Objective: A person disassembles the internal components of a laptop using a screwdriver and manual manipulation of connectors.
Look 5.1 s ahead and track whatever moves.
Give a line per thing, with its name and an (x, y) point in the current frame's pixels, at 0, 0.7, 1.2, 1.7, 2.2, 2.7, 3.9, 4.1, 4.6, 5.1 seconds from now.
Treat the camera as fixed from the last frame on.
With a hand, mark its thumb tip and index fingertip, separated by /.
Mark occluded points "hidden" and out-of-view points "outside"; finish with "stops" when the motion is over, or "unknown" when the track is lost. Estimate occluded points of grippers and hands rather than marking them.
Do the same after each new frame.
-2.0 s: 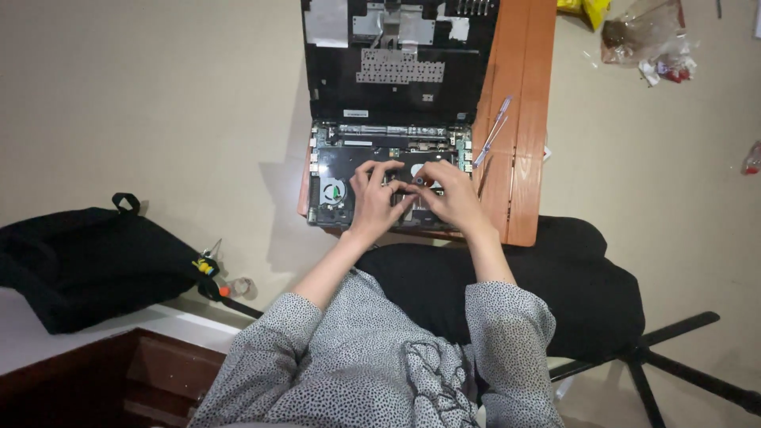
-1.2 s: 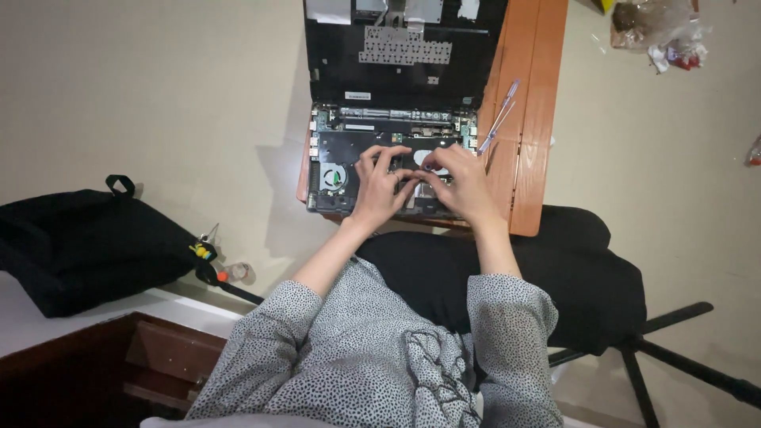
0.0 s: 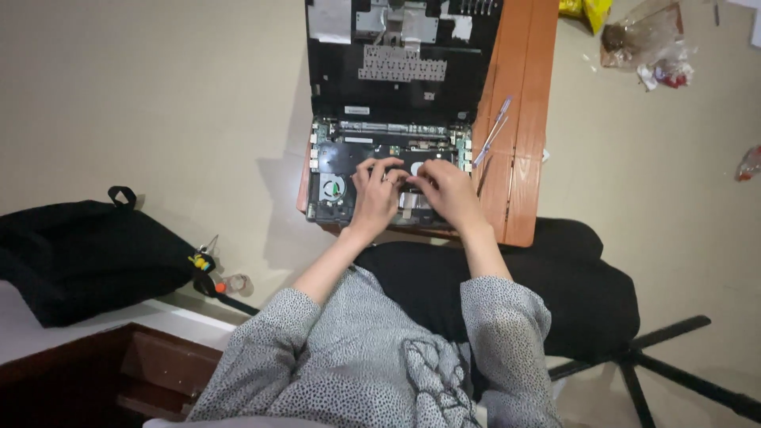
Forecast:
small dark screwdriver: hidden hidden hidden hidden hidden hidden hidden (479, 159) (500, 156) (494, 164)
left hand: (395, 186)/(404, 182) (393, 182)/(401, 175) (391, 176)/(399, 172) (391, 186)/(397, 172) (392, 182)/(396, 172) (393, 187)/(399, 172) (393, 181)/(402, 174) (402, 180)/(399, 163) (412, 188)/(400, 153) (412, 196)/(425, 192)
right hand: (413, 182)/(419, 182) (413, 189)/(414, 189) (414, 196)/(416, 193) (412, 184)/(411, 188) (407, 177)/(413, 180) (413, 185)/(410, 186) (432, 175)/(435, 171) (481, 162)/(483, 160) (502, 156)/(503, 155) (478, 158)/(480, 162)

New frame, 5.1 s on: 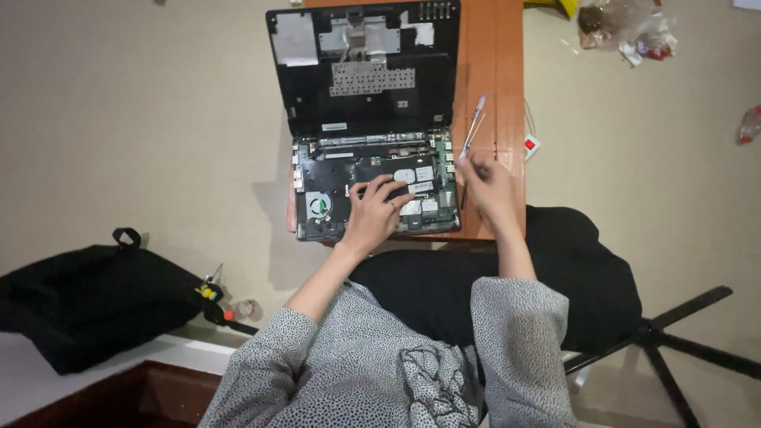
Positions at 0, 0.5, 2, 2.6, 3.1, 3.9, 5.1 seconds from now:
small dark screwdriver: (473, 164) (443, 175) (450, 175) (449, 175) (448, 176) (447, 174) (496, 153)
left hand: (398, 205)/(410, 199) (396, 202)/(412, 189) (397, 204)/(409, 189) (415, 201)/(408, 188) (416, 204)/(407, 187) (419, 201)/(407, 184) (421, 201)/(402, 169)
right hand: (456, 160)/(460, 163) (427, 174)/(432, 173) (436, 175)/(442, 170) (434, 177)/(440, 171) (434, 177)/(439, 170) (432, 177)/(435, 171) (482, 149)/(476, 158)

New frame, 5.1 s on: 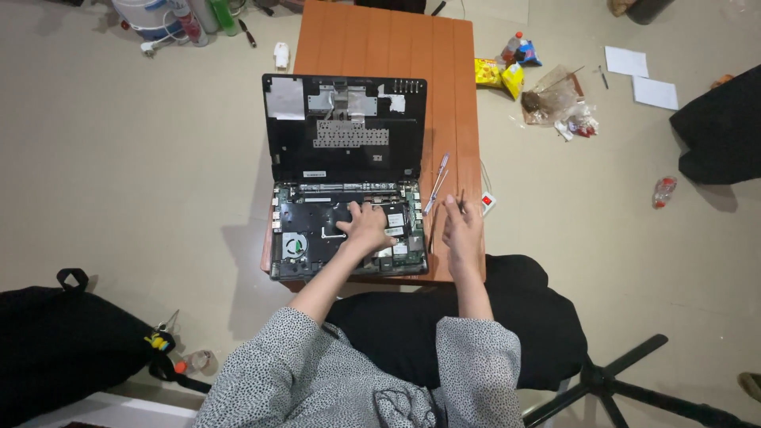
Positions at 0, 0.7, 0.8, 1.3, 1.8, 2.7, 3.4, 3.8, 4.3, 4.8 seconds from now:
small dark screwdriver: (461, 201) (468, 201) (464, 201) (458, 201) (424, 223) (417, 225) stops
left hand: (394, 243)/(377, 214) (396, 242)/(384, 227) (395, 243)/(384, 227) (393, 242)/(384, 228) (395, 247)/(384, 226) (392, 243)/(386, 224) (394, 243)/(386, 225) (395, 244)/(386, 225) stops
right hand: (449, 197)/(444, 204) (455, 197)/(451, 205) (451, 198)/(447, 207) (443, 200)/(441, 209) (405, 227)/(413, 225) (401, 232)/(404, 229) stops

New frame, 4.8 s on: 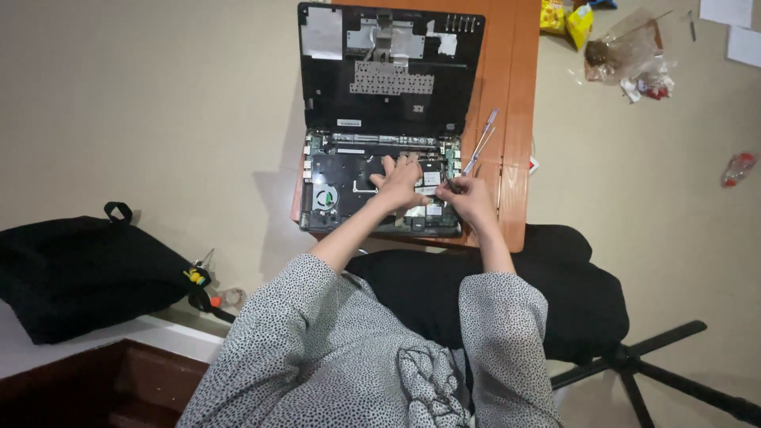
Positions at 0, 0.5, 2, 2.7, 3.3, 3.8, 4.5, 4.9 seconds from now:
small dark screwdriver: (452, 187) (451, 186) (460, 183) (456, 187) (443, 188) (447, 181) (437, 189) (434, 193)
left hand: (430, 201)/(420, 178) (428, 202)/(420, 178) (430, 204)/(423, 177) (429, 200)/(429, 172) (428, 199)/(430, 172) (423, 201)/(432, 190) stops
right hand: (433, 195)/(439, 188) (433, 195)/(438, 186) (461, 174)/(451, 181) (454, 182)/(456, 179) (435, 193)/(432, 191) (439, 188)/(437, 188) (429, 197)/(428, 197) (436, 200)/(429, 198)

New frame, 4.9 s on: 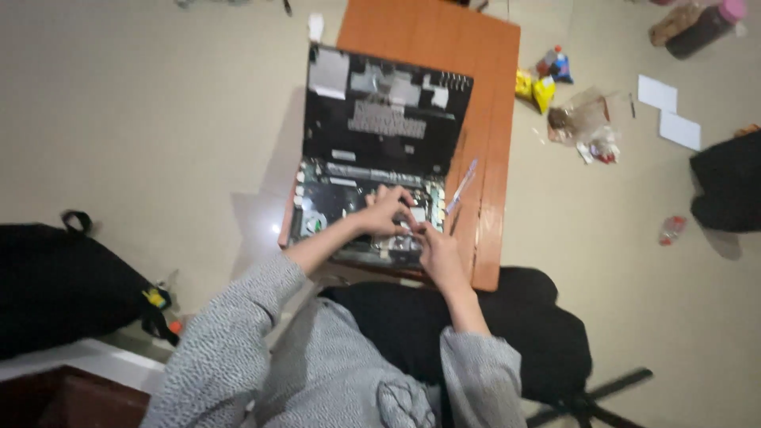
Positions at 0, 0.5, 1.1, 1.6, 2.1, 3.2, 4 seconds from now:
small dark screwdriver: (420, 228) (416, 232) (434, 221) (454, 225) (475, 228) (441, 218) hidden
left hand: (407, 233)/(411, 227) (406, 229)/(411, 224) (405, 217)/(414, 218) (403, 215)/(414, 216) (397, 215)/(404, 217) (421, 226)/(420, 211) (395, 213)/(415, 205)
right hand: (420, 235)/(415, 233) (416, 238)/(410, 234) (426, 227)/(424, 223) (412, 236)/(408, 233) (487, 215)/(479, 214) (439, 235)/(442, 216) (461, 238)/(452, 214)

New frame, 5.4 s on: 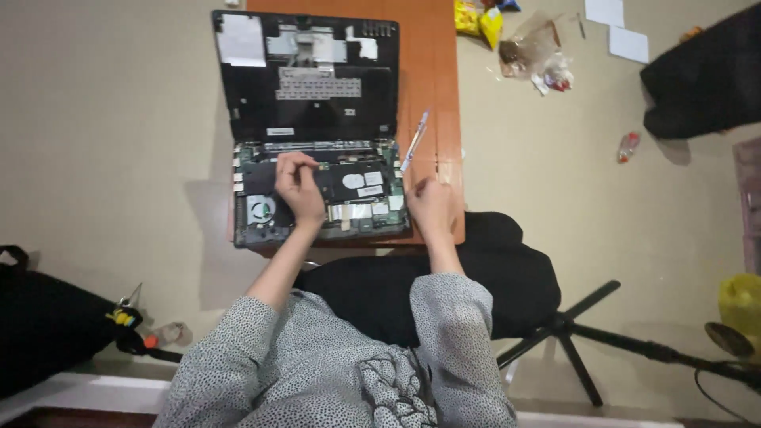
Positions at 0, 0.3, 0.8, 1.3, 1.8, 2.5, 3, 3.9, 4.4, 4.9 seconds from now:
small dark screwdriver: hidden (420, 177) (417, 167) (411, 166) hidden hidden hidden (274, 213) (305, 190) (283, 198)
left hand: (304, 160)/(314, 169) (306, 152)/(318, 160) (334, 139)/(329, 124) (392, 129)/(366, 87) (262, 170)/(245, 143) (243, 197)/(230, 188) (242, 206)/(227, 189) (229, 209)/(230, 196) (249, 212)/(262, 221) (250, 214)/(263, 224)
right hand: (412, 191)/(417, 188) (419, 191)/(420, 187) (423, 179)/(423, 173) (419, 177)/(414, 170) (418, 193)/(413, 184) (415, 200)/(412, 183) (357, 196)/(357, 189) (274, 217)/(277, 209) (310, 185)/(308, 182) (277, 226)/(287, 190)

